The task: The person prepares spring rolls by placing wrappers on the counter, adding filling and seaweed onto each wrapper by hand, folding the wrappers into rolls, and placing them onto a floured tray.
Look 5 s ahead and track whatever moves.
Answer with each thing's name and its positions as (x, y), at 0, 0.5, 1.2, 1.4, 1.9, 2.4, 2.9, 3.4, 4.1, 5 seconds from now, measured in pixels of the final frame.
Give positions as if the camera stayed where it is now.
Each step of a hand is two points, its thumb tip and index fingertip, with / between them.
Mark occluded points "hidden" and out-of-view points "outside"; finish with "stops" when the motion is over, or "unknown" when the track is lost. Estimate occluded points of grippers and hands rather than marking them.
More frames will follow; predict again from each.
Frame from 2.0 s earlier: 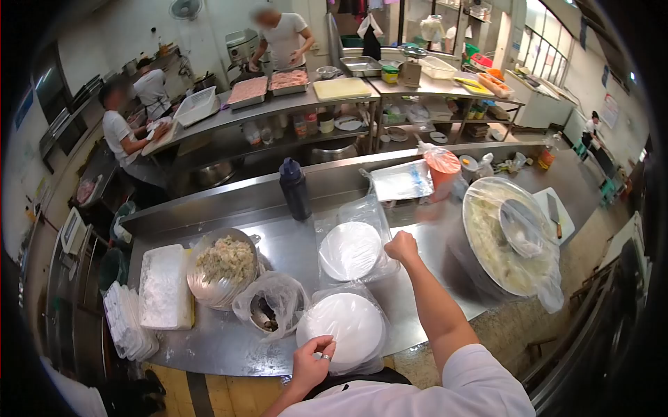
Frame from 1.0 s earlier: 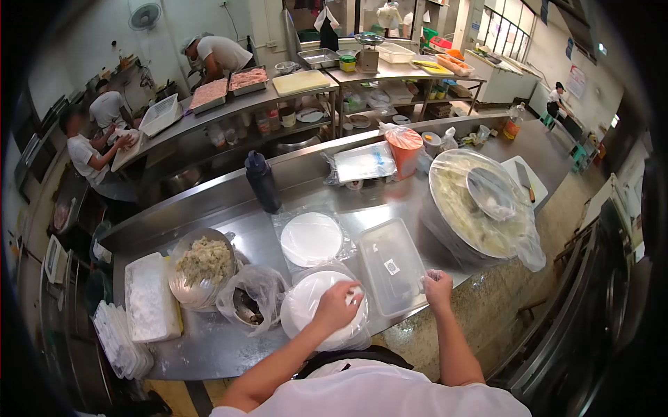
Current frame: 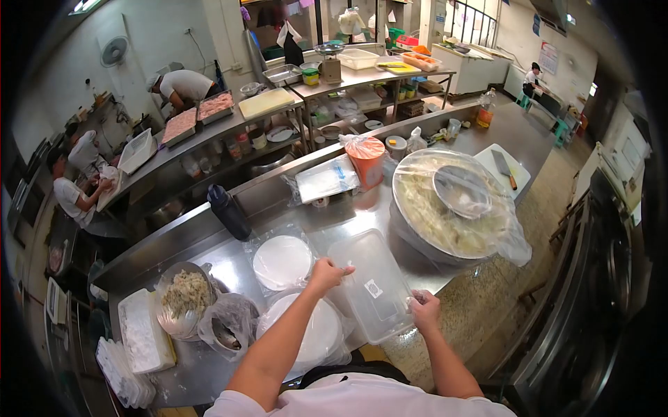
clear rectangular plastic lid: (373, 285) (371, 266) (270, 298) (200, 351) (129, 400) (108, 374) stops
clear rectangular plastic lid: (371, 287) (356, 277) stops
small white barcode sticker: (373, 289) (372, 268) (275, 299) (205, 351) (130, 401) (111, 377) stops
left hand: (354, 267)/(336, 271) (367, 278)/(367, 280) (255, 332)/(243, 316) (199, 382)/(186, 371) outside/(130, 415) (113, 393)/(107, 389) (113, 389)/(106, 383) (103, 350)/(96, 337) (105, 349)/(99, 336) (102, 356)/(94, 343)
right hand: (408, 299)/(410, 294) (396, 286)/(395, 284) (316, 310)/(314, 303) (237, 361)/(233, 353) (141, 402)/(145, 400) (123, 381)/(122, 375) (123, 377)/(125, 374) (123, 378)/(121, 369) (118, 399)/(115, 374) (121, 401)/(115, 374)

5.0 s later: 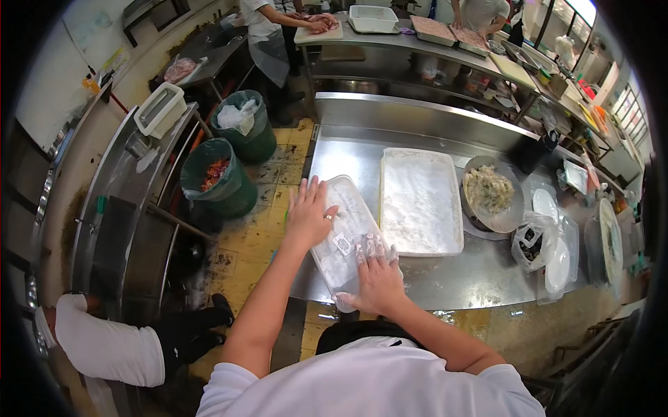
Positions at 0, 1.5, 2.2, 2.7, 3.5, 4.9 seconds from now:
left hand: (333, 208)/(320, 181) (340, 250)/(340, 233) (338, 246)/(339, 234) (338, 245)/(340, 235) (339, 244)/(341, 235) (341, 235)/(341, 236)

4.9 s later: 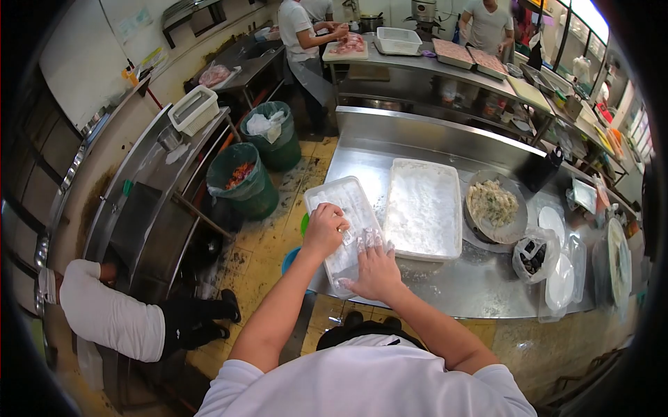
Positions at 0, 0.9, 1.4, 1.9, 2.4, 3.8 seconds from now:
small white barcode sticker: (343, 231) (342, 237) (293, 263) (287, 279) (290, 276) hidden
left hand: (344, 225)/(344, 227) (342, 237)/(342, 230) (292, 261)/(292, 259) (284, 279)/(286, 279) (290, 273)/(288, 281) (260, 299)/(263, 306)

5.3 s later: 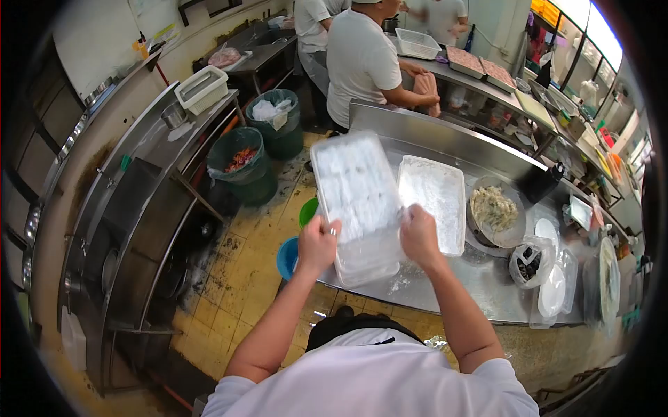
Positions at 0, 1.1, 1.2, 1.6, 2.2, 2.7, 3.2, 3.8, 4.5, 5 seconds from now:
clear rectangular plastic lid: (356, 189) (358, 221) (358, 220) (358, 222) (362, 225) (391, 220) stops
clear plastic container of spring rolls: (356, 193) (359, 224) (358, 222) (358, 225) (362, 229) (389, 222) stops
left hand: (337, 223)/(326, 234) (376, 188)/(367, 166) (376, 189)/(367, 166) (378, 190)/(366, 165) (382, 230)/(373, 199) (464, 307)/(467, 296) (494, 322)/(496, 316) (510, 299)/(510, 295) (522, 296)/(518, 295) (541, 297)/(536, 301)
right hand: (403, 210)/(408, 220) (348, 271)/(366, 234) (347, 272)/(365, 236) (347, 270)/(367, 239) (444, 228)/(446, 222) (472, 311)/(470, 306) (503, 328)/(500, 324) (511, 310)/(509, 310) (545, 304)/(552, 298) (556, 304)/(559, 301)

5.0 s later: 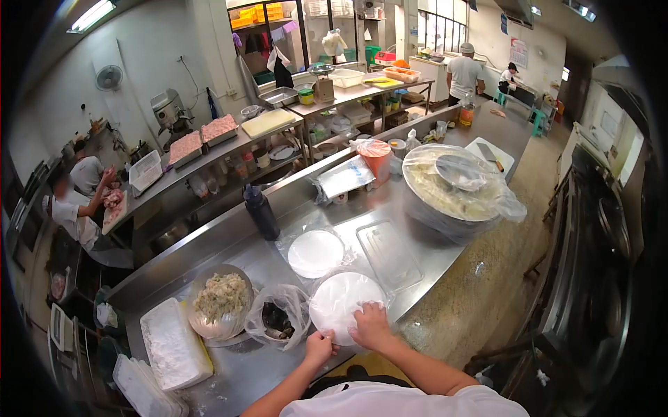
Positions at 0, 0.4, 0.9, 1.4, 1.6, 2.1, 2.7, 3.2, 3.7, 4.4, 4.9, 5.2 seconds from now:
plastic bag of dark seaweed: (279, 318) (279, 318) (279, 318) (279, 318) (279, 318) (279, 318) (279, 318) (278, 318) (281, 304) (278, 293) stops
single thin round wrapper: hidden hidden hidden hidden hidden hidden hidden hidden hidden (353, 294) (331, 310) (295, 358)
left hand: (333, 330)/(336, 334) (340, 322)/(339, 330) (335, 331)/(337, 334) (332, 335)/(328, 333) (330, 336)/(330, 337) (335, 333)/(334, 333) (334, 340)/(337, 340) (269, 349)/(273, 338) (275, 332)/(285, 324) (297, 352)/(300, 349) (304, 364)/(297, 355) (290, 375)/(286, 362)
right hand: (354, 326)/(357, 317) (350, 321)/(351, 315) (350, 323)/(349, 317) (349, 328)/(350, 322) (346, 335)/(351, 324) (351, 334)/(355, 325) (359, 332)/(369, 316) (359, 331)/(367, 314) (359, 328)/(367, 311) (346, 330)/(347, 324) (335, 337)/(335, 335) (302, 375)/(298, 372)

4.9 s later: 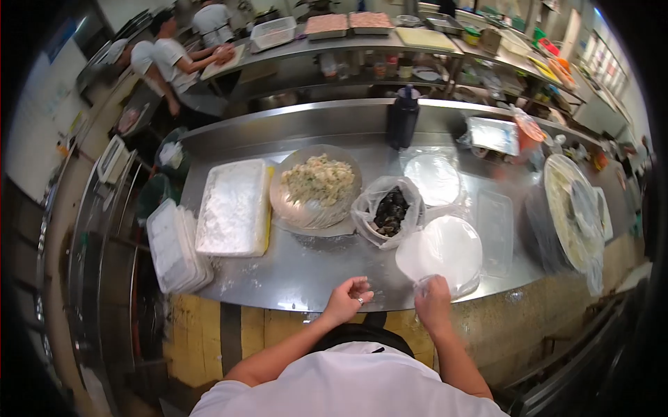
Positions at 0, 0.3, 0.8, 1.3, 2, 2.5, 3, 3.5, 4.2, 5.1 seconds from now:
single thin round wrapper: (426, 255) (361, 282) (319, 274) (323, 270) (316, 268) stops
left hand: (370, 295)/(367, 281) (350, 300)/(357, 285) (289, 299)/(296, 291) (295, 293)/(288, 293) (298, 290)/(289, 292) (291, 285)/(287, 282) stops
right hand: (420, 287)/(422, 286) (362, 306)/(362, 302) (332, 300)/(329, 293) (332, 293)/(340, 292) (334, 309)/(342, 288) (325, 306)/(331, 286) (325, 185)/(326, 180) (330, 199)/(332, 201) (312, 216)/(318, 214) (286, 215)/(292, 217)

